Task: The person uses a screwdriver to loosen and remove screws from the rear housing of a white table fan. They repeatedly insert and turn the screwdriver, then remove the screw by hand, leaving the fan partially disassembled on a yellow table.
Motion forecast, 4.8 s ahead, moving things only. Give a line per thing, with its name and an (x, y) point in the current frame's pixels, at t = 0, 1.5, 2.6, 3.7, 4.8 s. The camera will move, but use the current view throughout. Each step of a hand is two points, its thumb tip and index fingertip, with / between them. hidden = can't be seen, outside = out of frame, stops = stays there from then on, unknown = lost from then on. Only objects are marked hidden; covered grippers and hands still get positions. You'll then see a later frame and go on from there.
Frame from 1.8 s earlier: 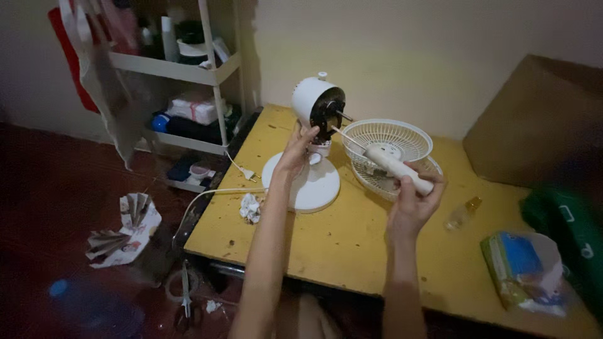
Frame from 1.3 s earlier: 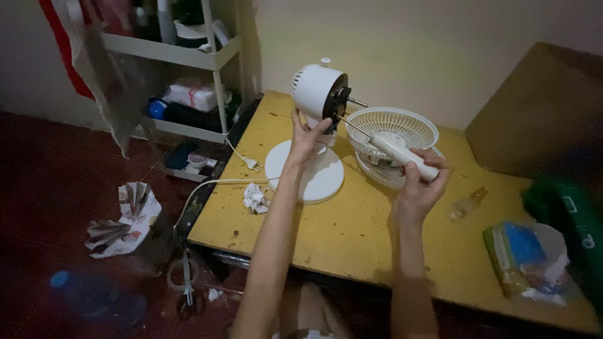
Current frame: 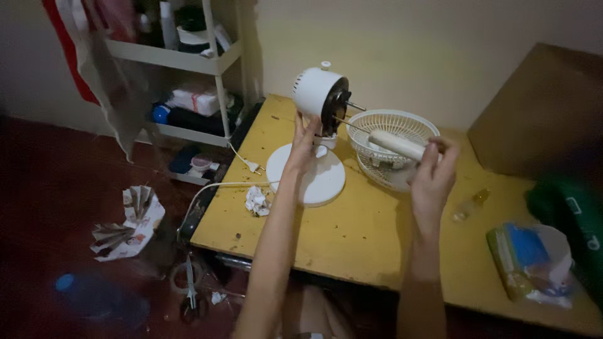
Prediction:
white-handled screwdriver: (388, 141) (374, 139) (368, 141) (366, 140) (350, 205)
left hand: (315, 119)/(298, 108) (312, 117)/(299, 109) (310, 115)/(307, 108) (311, 116)/(308, 110) (319, 118)/(316, 115)
right hand: (426, 148)/(426, 140) (396, 160)/(404, 142) (396, 165)/(399, 145) (390, 157)/(396, 140) (352, 144)/(359, 141)

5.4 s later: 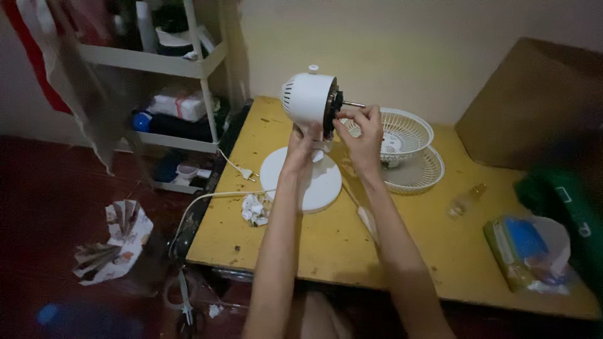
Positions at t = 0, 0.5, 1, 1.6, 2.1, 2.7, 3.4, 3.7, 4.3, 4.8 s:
right hand: (334, 124)/(340, 115) (335, 126)/(338, 123) (335, 124)/(341, 120) (333, 131)/(337, 123) (332, 126)/(336, 120) (333, 130)/(340, 123) (330, 125)/(333, 119) (334, 128)/(338, 122) (331, 127)/(334, 121) (320, 157)/(321, 165)

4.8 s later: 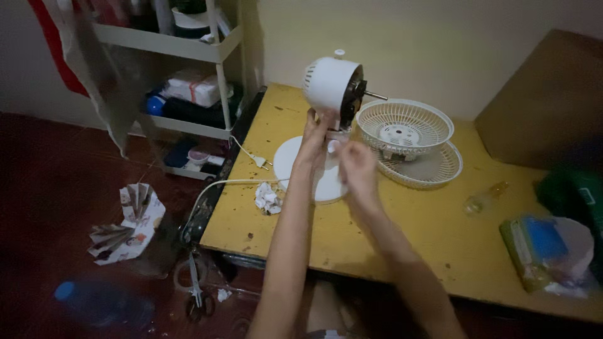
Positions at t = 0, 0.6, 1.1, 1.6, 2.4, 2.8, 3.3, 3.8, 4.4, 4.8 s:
white-handled screwdriver: (377, 211) (377, 211) (377, 211) (377, 211) (377, 211) (389, 208) (416, 205) (417, 199) (416, 147) (407, 141)
left hand: (331, 110)/(323, 103) (338, 111)/(317, 102) (338, 112)/(320, 103) (339, 112)/(320, 101) (312, 107)/(324, 107) (317, 102)/(314, 93) (307, 97)/(317, 90) (318, 105)/(317, 97) (323, 101)/(324, 94) (322, 100)/(326, 94)
right hand: (337, 145)/(337, 154) (358, 111)/(355, 116) (356, 112)/(354, 112) (358, 107)/(358, 115) (385, 221)/(387, 214) (391, 223)/(399, 202) (432, 212)/(416, 200) (425, 219)/(421, 202) (426, 174)/(436, 156) (413, 160)/(422, 143)

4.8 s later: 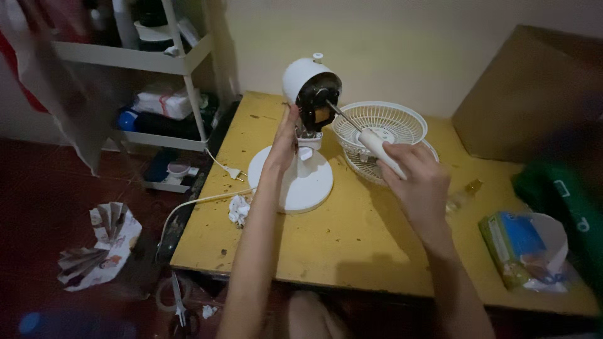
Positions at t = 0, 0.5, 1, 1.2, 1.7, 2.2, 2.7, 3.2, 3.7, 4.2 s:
white table fan body: (307, 131) (306, 132) (304, 132) (304, 132) (305, 132) (303, 131) (303, 108) (307, 127) (301, 143) (298, 135)
white-handled screwdriver: (372, 143) (375, 128) (378, 117) (375, 123) (382, 118) (376, 144) (395, 131) (382, 153) (408, 153) (401, 146)
left hand: (291, 107)/(298, 100) (297, 107)/(290, 96) (296, 112)/(294, 97) (295, 110)/(297, 96) (296, 110)/(295, 96) (284, 109)/(300, 105) (304, 108)/(276, 101) (331, 150)/(290, 131) (286, 119)/(283, 108) (275, 110)/(301, 112)
right hand: (379, 163)/(387, 145) (389, 147)/(392, 130) (388, 135)/(405, 122) (387, 132)/(401, 134) (396, 134)/(404, 123) (392, 173)/(394, 140) (403, 153)/(402, 139) (382, 177)/(392, 161) (416, 168)/(423, 154) (413, 163)/(417, 146)

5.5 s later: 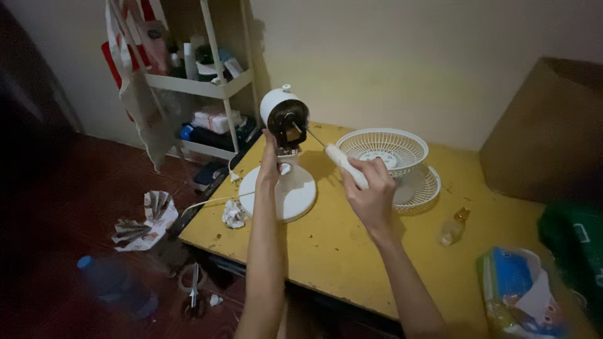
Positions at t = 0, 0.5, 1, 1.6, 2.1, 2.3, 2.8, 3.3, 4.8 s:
white table fan body: (285, 151) (286, 152) (287, 152) (290, 149) (295, 142) (294, 141) (294, 141) (295, 142) (298, 144)
white-handled screwdriver: (338, 157) (337, 157) (337, 157) (334, 151) (336, 123) (340, 117) (339, 124) (342, 131) (327, 143)
left hand: (263, 130)/(292, 134) (266, 132)/(294, 137) (265, 132)/(294, 135) (269, 127)/(300, 135) (279, 114)/(303, 128) (275, 111)/(303, 123) (274, 113)/(305, 126) (276, 116)/(304, 124) (279, 119)/(303, 122)
right hand: (346, 171)/(351, 159) (346, 171)/(351, 159) (347, 171)/(352, 159) (342, 168)/(347, 154) (344, 128)/(350, 118) (344, 116)/(361, 113) (346, 135)/(362, 130) (342, 134)/(355, 139) (330, 158)/(336, 143)

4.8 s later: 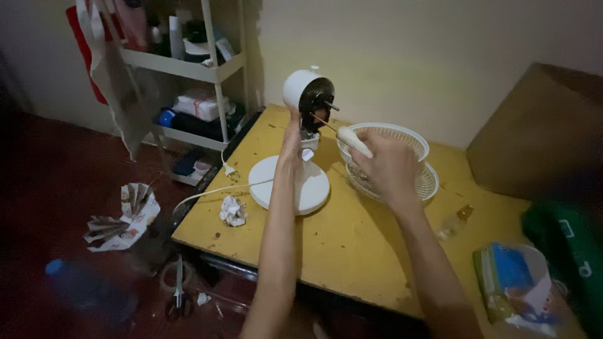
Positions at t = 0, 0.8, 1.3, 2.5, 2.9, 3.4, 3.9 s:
white-handled screwdriver: (349, 137) (349, 148) (346, 155) (349, 155) (354, 143) (357, 155) (345, 165)
left hand: (290, 110)/(310, 114) (291, 119)/(302, 114) (291, 118)/(303, 117) (290, 123)/(296, 117) (291, 121)/(301, 118) (291, 122)/(303, 122) (288, 120)/(306, 125)
right hand: (351, 153)/(358, 138) (356, 168)/(368, 153) (349, 171)/(358, 153) (366, 152)/(370, 151) (370, 154)/(371, 143) (367, 168)/(370, 153) (356, 181)/(356, 168)

